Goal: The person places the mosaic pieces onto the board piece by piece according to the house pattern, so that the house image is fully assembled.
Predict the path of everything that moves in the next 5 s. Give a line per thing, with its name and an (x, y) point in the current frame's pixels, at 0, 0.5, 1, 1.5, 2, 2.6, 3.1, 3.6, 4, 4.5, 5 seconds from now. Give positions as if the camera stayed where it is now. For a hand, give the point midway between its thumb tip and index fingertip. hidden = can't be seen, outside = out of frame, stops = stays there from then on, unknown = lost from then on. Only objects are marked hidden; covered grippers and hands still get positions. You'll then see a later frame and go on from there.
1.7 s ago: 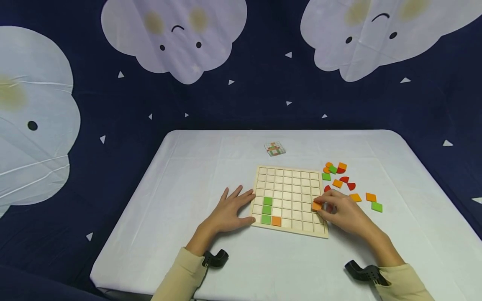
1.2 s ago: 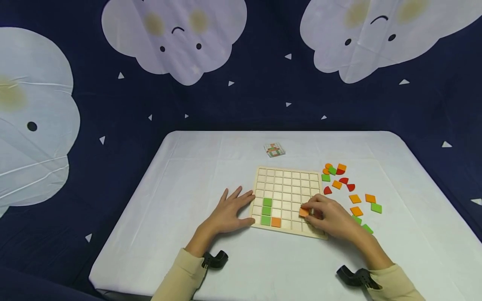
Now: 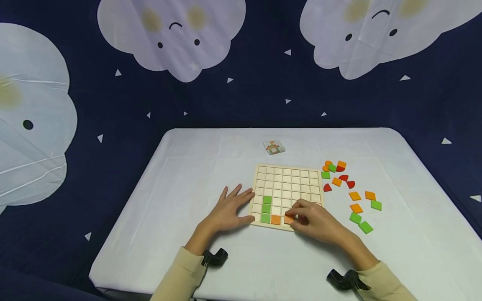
green square tile: (355, 218) (355, 218) (355, 218) (355, 218) (355, 218) (355, 218) (358, 219) (356, 218) (353, 218) (340, 216) (327, 216)
right hand: (290, 221) (286, 224) (286, 224) (296, 219) (317, 215) (343, 217) (353, 219) (357, 218) (354, 218) (340, 218) (328, 217)

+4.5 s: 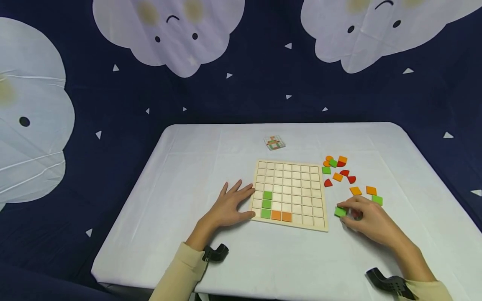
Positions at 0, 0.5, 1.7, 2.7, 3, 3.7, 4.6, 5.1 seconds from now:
green square tile: (340, 212) (328, 212) (310, 214) (298, 219) stops
right hand: (341, 213) (329, 213) (310, 217) (298, 221) (297, 222) (301, 220) (361, 223) (366, 227)

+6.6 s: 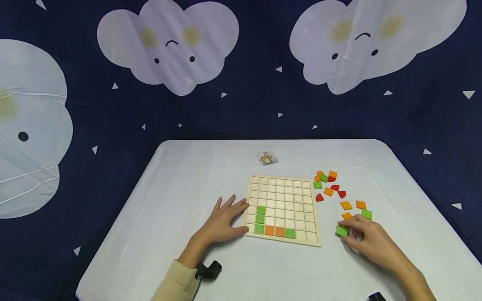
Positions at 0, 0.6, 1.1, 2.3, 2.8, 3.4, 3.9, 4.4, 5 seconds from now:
green square tile: (342, 231) (327, 228) (316, 224) (291, 221) stops
right hand: (341, 232) (327, 229) (316, 225) (290, 223) (289, 224) (302, 208) (312, 192) (318, 186) (320, 186)

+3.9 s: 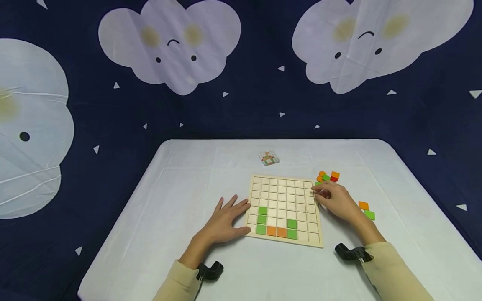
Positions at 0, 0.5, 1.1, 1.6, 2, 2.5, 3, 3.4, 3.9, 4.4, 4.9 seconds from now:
green square tile: (319, 184) (319, 184) (319, 187) (320, 187) (319, 189) (311, 195) (303, 204) (301, 207) (299, 211) (295, 214) (292, 215)
right hand: (314, 193) (321, 187) (322, 186) (322, 186) (321, 188) (313, 194) (305, 205) (303, 209) (301, 212) (297, 215) (294, 216)

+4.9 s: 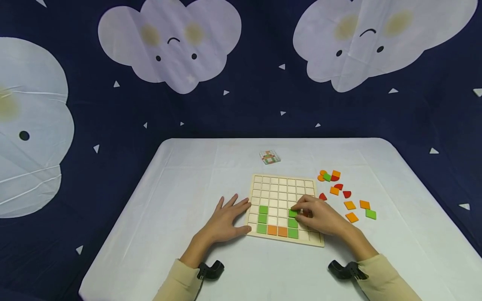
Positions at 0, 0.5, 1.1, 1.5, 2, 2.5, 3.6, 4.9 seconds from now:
orange square tile: (352, 217) (352, 217) (352, 217) (352, 217) (352, 217) (351, 217) (345, 215) (321, 207)
right hand: (295, 215) (295, 215) (305, 213) (318, 212) (335, 214) (348, 215) (344, 215) (320, 208)

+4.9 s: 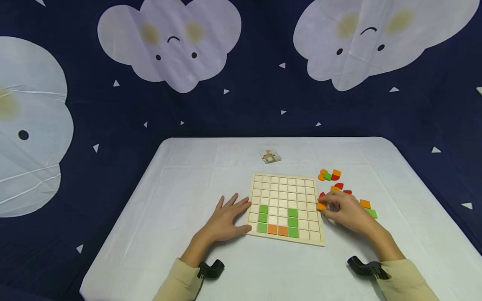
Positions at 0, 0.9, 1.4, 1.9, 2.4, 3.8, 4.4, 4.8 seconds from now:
orange square tile: (322, 207) (304, 202) (294, 203) stops
right hand: (321, 207) (303, 203) (293, 204) (292, 205) (310, 199) (327, 199) (328, 200) (324, 201)

